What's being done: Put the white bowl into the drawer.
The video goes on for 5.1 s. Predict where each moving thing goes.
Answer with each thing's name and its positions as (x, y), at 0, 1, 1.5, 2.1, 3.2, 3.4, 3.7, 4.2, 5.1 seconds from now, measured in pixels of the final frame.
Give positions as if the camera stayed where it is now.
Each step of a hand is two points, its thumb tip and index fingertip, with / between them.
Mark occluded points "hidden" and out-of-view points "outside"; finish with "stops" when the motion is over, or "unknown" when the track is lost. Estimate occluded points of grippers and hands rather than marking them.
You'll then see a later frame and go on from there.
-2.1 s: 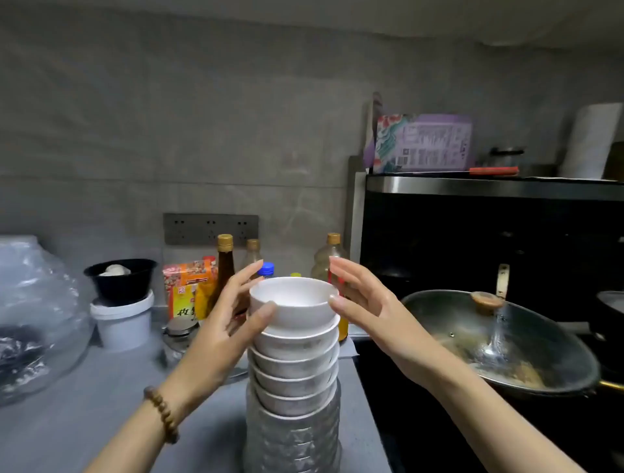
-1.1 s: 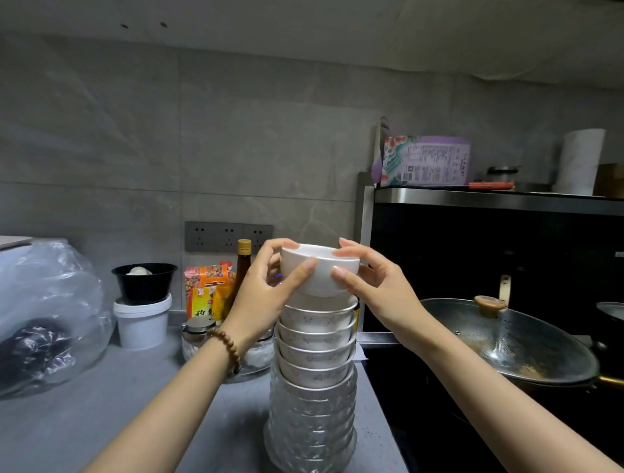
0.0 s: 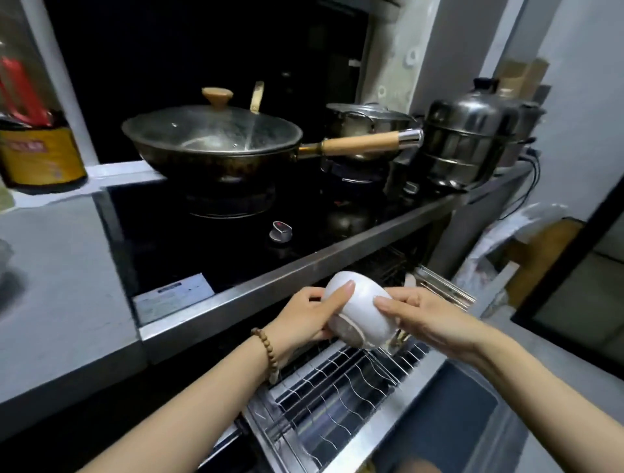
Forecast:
white ceramic bowl: (359, 310) (334, 353) (335, 352) (337, 347) hidden hidden hidden hidden hidden
left hand: (358, 283)/(352, 308) (330, 331)/(319, 325) (332, 335)/(322, 328) (332, 329)/(325, 327) outside outside outside outside outside
right hand: (370, 300)/(355, 306) (342, 331)/(335, 332) (345, 333)/(339, 335) (353, 315)/(352, 315) (89, 114)/(120, 56) outside outside outside (77, 3)/(87, 51)

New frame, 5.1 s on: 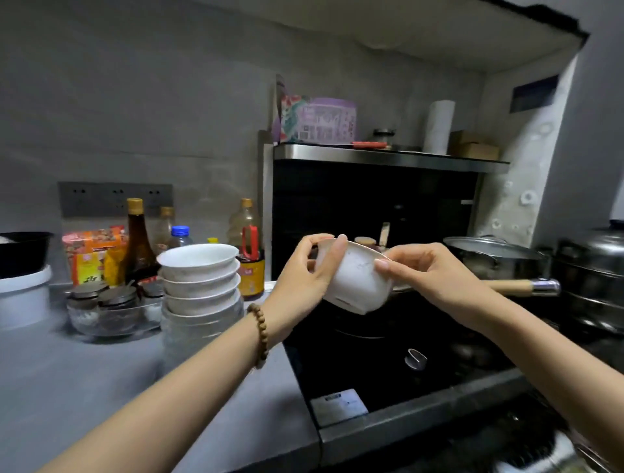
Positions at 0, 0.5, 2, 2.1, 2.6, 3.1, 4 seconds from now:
white ceramic bowl: (354, 277) (495, 427) outside outside outside stops
left hand: (344, 239)/(342, 237) (501, 412)/(473, 400) outside outside outside (499, 453)/(481, 444) (248, 263)/(224, 214)
right hand: (376, 265)/(369, 278) (523, 419)/(500, 420) outside outside outside (531, 454)/(527, 431) (284, 278)/(293, 235)

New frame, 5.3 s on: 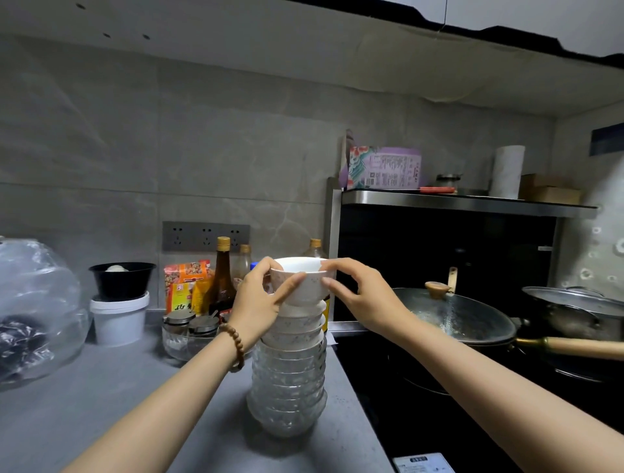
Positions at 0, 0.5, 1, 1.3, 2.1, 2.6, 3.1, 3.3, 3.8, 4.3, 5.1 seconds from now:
white ceramic bowl: (300, 280) (475, 353) outside outside outside outside outside outside outside stops
left hand: (303, 273)/(289, 280) (464, 317)/(447, 332) outside outside outside outside outside outside outside (463, 346)/(443, 296) (281, 317)/(276, 294)
right hand: (322, 277)/(318, 269) (503, 340)/(479, 336) outside outside outside outside outside outside outside (524, 380)/(507, 323) (296, 323)/(302, 300)

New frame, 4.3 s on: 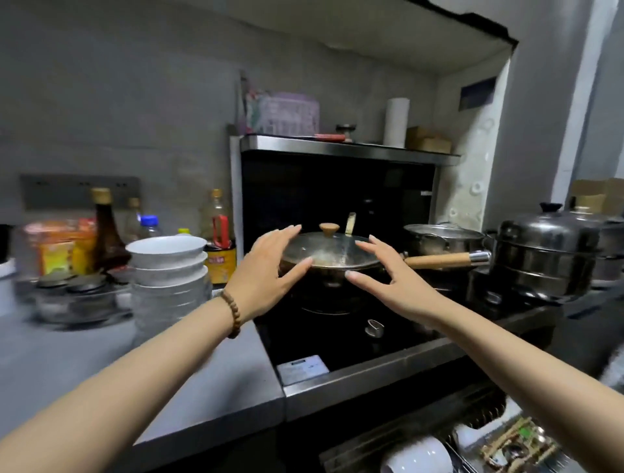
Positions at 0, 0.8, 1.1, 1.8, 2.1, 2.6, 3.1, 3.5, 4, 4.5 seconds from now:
white ceramic bowl: (167, 251) (165, 251) (163, 250) (218, 236) (335, 295) (420, 409) (397, 456) outside stops
left hand: (310, 257)/(301, 220) (152, 256)/(151, 236) (155, 252)/(156, 244) (220, 218)/(220, 219) (337, 267)/(337, 282) (435, 409)/(420, 413) (400, 443)/(387, 459) (393, 458)/outside (391, 463)/(366, 470) (391, 462)/(367, 465)
right hand: (348, 275)/(351, 238) (168, 259)/(179, 239) (175, 262)/(183, 253) (248, 233)/(243, 230) (359, 287)/(346, 284) (438, 408)/(431, 412) (409, 449)/(418, 461) (398, 468)/outside (399, 472)/outside (400, 472)/outside

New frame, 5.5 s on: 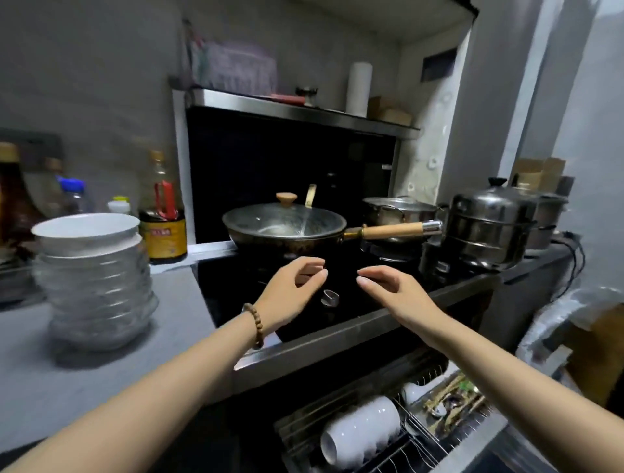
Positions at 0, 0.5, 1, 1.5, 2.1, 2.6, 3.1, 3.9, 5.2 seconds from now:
white ceramic bowl: (87, 234) (87, 234) (70, 230) (74, 229) (204, 230) (375, 321) (356, 403) (332, 441) (333, 442)
left hand: (326, 273)/(328, 264) (90, 200)/(93, 181) (51, 234)/(53, 219) (72, 231)/(66, 235) (201, 204)/(203, 219) (381, 322)/(364, 312) (360, 401)/(350, 398) (340, 433)/(323, 442) (334, 420)/(318, 420)
right hand: (356, 281)/(352, 274) (152, 214)/(162, 203) (82, 234)/(95, 227) (89, 228)/(94, 232) (227, 212)/(223, 218) (386, 305)/(378, 307) (364, 390)/(359, 396) (341, 433)/(346, 440) (357, 415)/(360, 415)

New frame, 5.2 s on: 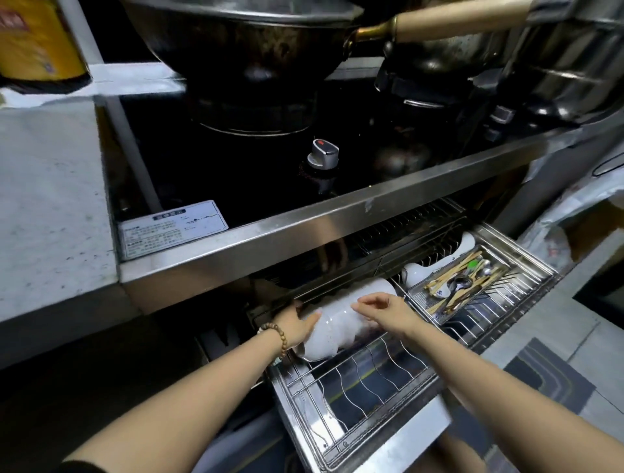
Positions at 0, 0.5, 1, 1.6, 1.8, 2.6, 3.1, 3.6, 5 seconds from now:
white ceramic bowl: outside outside outside outside outside hidden (120, 95) (370, 324) (301, 349)
left hand: (322, 311)/(304, 307) (401, 191)/(381, 176) unknown
right hand: (351, 308)/(355, 306) (439, 201)/(445, 163) outside outside outside unknown

